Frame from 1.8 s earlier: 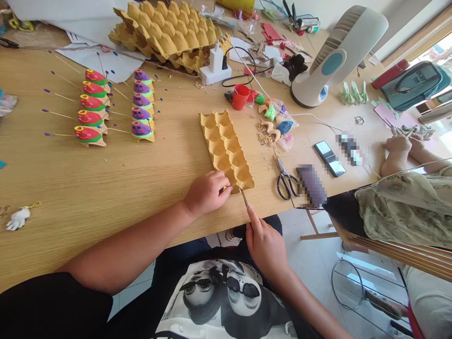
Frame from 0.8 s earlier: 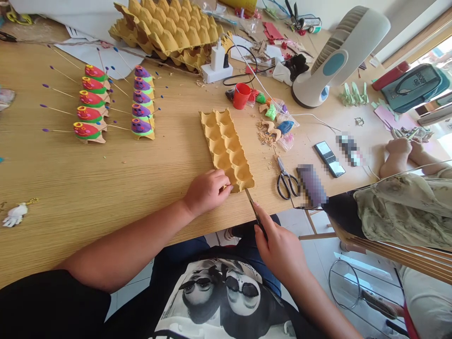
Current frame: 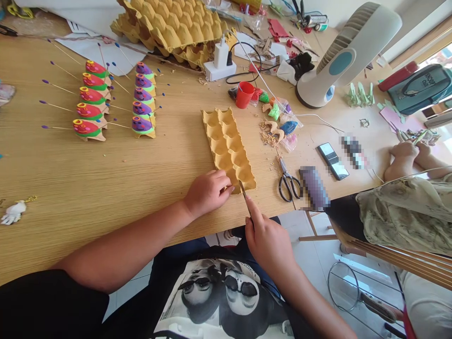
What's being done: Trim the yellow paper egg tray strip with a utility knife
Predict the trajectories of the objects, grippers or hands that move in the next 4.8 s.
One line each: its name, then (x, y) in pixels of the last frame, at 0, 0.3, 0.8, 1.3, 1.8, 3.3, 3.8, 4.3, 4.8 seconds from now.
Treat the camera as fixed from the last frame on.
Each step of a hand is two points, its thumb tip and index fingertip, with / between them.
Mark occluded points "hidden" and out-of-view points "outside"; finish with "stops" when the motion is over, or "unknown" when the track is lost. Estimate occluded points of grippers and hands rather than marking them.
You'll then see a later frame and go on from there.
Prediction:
utility knife: (246, 198) (246, 196) (243, 189) (247, 198) (243, 187) (242, 188) (246, 197) (243, 189) (243, 187)

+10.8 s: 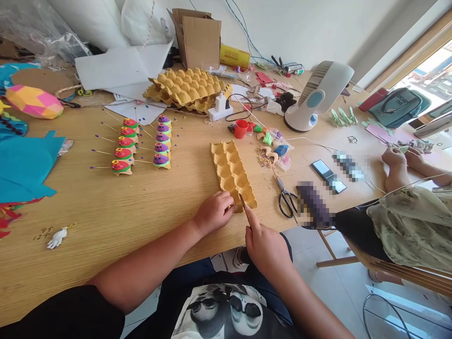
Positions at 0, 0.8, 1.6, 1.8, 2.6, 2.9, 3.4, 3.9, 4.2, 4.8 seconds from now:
utility knife: (244, 206) (245, 208) (246, 209) (245, 208) (245, 209) (248, 218) stops
right hand: (252, 232)/(249, 212) (252, 235)/(249, 212) (253, 234)/(249, 212) (253, 234)/(249, 212) (251, 236)/(247, 212) (254, 241)/(249, 218) (256, 247)/(252, 223) (257, 242)/(252, 218) stops

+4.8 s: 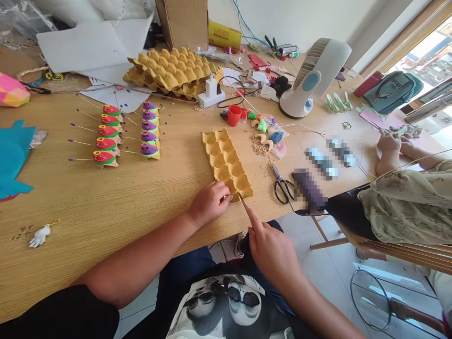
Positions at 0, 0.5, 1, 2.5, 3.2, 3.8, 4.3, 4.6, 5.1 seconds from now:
utility knife: (246, 206) (243, 203) (241, 198) (242, 200) (240, 194) (244, 203) (245, 205) (246, 208) (246, 209)
right hand: (253, 229)/(248, 207) (251, 228)/(246, 204) (249, 223)/(244, 201) (250, 224)/(245, 202) (247, 220)/(243, 197) (250, 225)/(245, 202) (252, 230)/(247, 206) (254, 234)/(248, 210) (252, 235)/(249, 212)

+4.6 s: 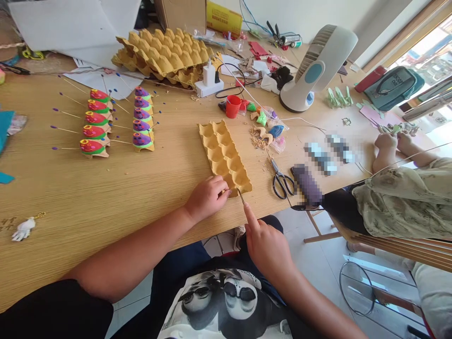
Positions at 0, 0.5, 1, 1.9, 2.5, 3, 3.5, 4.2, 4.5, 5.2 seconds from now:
utility knife: (244, 202) (244, 203) (245, 197) (248, 205) (249, 207) (248, 207) (247, 207) (247, 208) (246, 207) (248, 211)
left hand: (229, 189)/(225, 194) (228, 189)/(226, 194) (232, 195)/(225, 196) (225, 182)/(222, 184) stops
right hand: (251, 228)/(246, 205) (249, 229)/(247, 207) (250, 217)/(246, 194) (256, 224)/(248, 198) (261, 231)/(251, 206) (260, 231)/(250, 205) (258, 231)/(249, 205) (259, 231)/(249, 206) (259, 232)/(249, 206) (258, 234)/(251, 211)

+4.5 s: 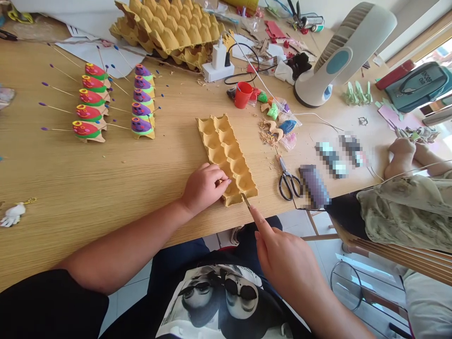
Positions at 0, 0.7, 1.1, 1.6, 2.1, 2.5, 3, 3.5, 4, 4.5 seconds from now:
utility knife: (250, 208) (251, 211) (251, 210) (250, 210) (248, 206) (248, 207) (244, 199) (246, 205) (249, 210) (251, 214)
right hand: (263, 236)/(254, 208) (260, 236)/(254, 212) (259, 235)/(254, 210) (258, 234)/(252, 209) (254, 231)/(249, 205) (255, 231)/(248, 205) (253, 229)/(247, 202) (254, 232)/(248, 206) (255, 235)/(249, 209) (261, 242)/(254, 217)

